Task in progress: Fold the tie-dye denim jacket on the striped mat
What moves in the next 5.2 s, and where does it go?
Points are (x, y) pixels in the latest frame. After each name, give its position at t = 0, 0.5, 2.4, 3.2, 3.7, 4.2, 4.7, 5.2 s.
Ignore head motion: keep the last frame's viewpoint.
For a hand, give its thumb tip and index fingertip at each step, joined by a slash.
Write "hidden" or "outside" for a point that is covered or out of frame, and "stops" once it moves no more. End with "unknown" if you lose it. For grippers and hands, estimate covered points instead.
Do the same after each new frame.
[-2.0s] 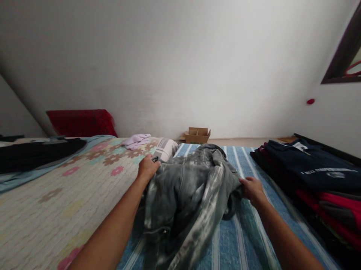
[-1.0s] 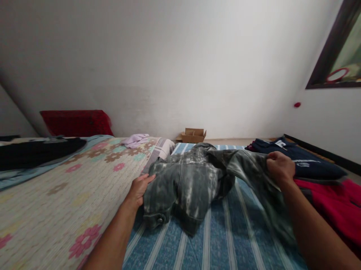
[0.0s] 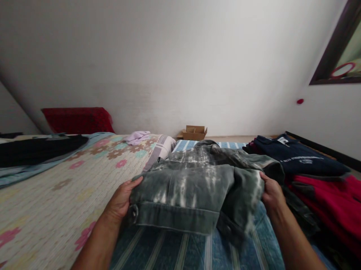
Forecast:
tie-dye denim jacket: (199, 186) (205, 202) (202, 188) (202, 185) (206, 187) (207, 184) (208, 182) (209, 181)
left hand: (147, 182)/(149, 179) (151, 205)/(149, 203) unknown
right hand: (254, 174)/(250, 174) (254, 208)/(253, 207) (185, 204)/(186, 190) (187, 203)/(187, 191) (188, 204)/(187, 190) (182, 209)/(183, 192) (180, 213)/(179, 193) (179, 214)/(177, 193)

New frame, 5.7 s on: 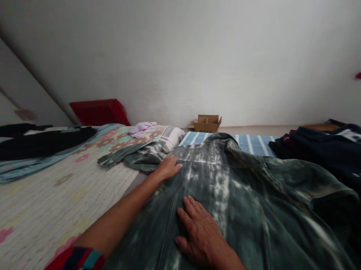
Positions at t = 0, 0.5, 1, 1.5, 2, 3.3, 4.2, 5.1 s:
tie-dye denim jacket: (217, 195) (216, 194) (216, 198) (217, 199) (215, 208) (217, 215) (216, 207) (215, 195)
left hand: (181, 165)/(179, 162) (151, 190)/(147, 188) (156, 189)/(157, 184) (181, 185)/(178, 173) (184, 187)/(179, 175) (204, 190)/(199, 176) (203, 193)/(197, 177) (225, 173)/(215, 163)
right hand: (175, 245)/(177, 210) (176, 247)/(177, 214) (175, 250)/(175, 217) (172, 267)/(172, 223) outside/(159, 241) outside (233, 215)/(246, 197) (231, 216)/(243, 199)

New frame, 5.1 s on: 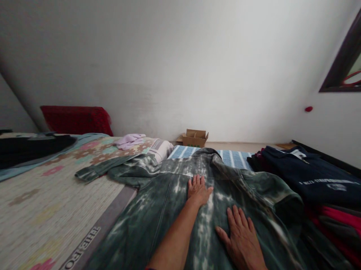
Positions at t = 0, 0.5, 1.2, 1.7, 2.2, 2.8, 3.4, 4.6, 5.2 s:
tie-dye denim jacket: (203, 208) (202, 205) (197, 201) (199, 200) (202, 199) (204, 200) (197, 201) (196, 202) (197, 199)
left hand: (212, 187)/(204, 177) (213, 187)/(203, 177) (210, 188)/(206, 178) (209, 190)/(203, 177) (203, 168)/(201, 165) (204, 171)/(203, 169) (190, 156)/(187, 157) (190, 161)/(190, 163) (190, 158)/(189, 157)
right hand: (217, 228)/(228, 211) (217, 230)/(229, 214) (205, 176)/(207, 171) unknown

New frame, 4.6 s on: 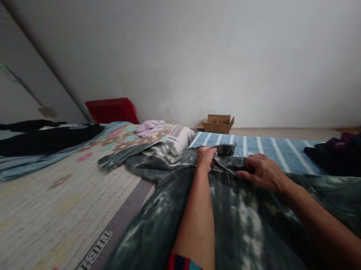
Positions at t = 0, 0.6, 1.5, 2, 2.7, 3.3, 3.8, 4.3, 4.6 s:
left hand: (216, 149)/(216, 152) (216, 145)/(214, 144) (212, 142)/(211, 143) (218, 143)/(216, 146) (221, 147)/(220, 150) (222, 149)/(220, 150) (222, 152)/(221, 150) (224, 156)/(225, 154) (222, 154)/(223, 146)
right hand: (238, 171)/(250, 173) (238, 173)/(244, 173) (242, 169)/(248, 175) (240, 152)/(238, 152) (236, 138)/(235, 140) (237, 146)/(230, 139) (233, 148)/(226, 147) (232, 144)/(231, 147) (227, 160)/(233, 165)

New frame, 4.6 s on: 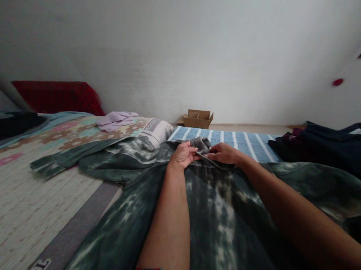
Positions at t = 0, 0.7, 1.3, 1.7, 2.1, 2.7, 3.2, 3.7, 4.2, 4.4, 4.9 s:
left hand: (199, 150)/(201, 143) (190, 144)/(185, 132) (193, 144)/(198, 144) (193, 140)/(198, 136) (194, 140)/(190, 138) (198, 150)/(198, 146) stops
right hand: (204, 156)/(210, 161) (217, 157)/(218, 158) (220, 152)/(220, 153) (229, 148)/(227, 148) (230, 139)/(227, 138) (219, 144)/(218, 144) (234, 148)/(232, 149) (239, 155)/(234, 153) (236, 154)/(236, 153) (238, 156)/(241, 155) (239, 161)/(245, 158)

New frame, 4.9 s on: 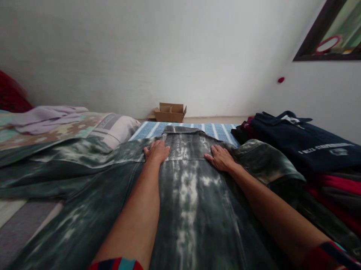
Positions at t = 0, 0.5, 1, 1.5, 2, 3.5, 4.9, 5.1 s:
tie-dye denim jacket: (185, 191) (184, 200) (187, 216) (182, 248) (178, 252) stops
left hand: (168, 147)/(165, 144) (170, 150)/(166, 148) (174, 187)/(164, 174) (186, 246)/(170, 213) outside/(165, 233) outside unknown
right hand: (205, 154)/(211, 150) (210, 167)/(215, 158) (224, 191)/(230, 176) (226, 240)/(231, 206) (233, 248)/(237, 212) unknown

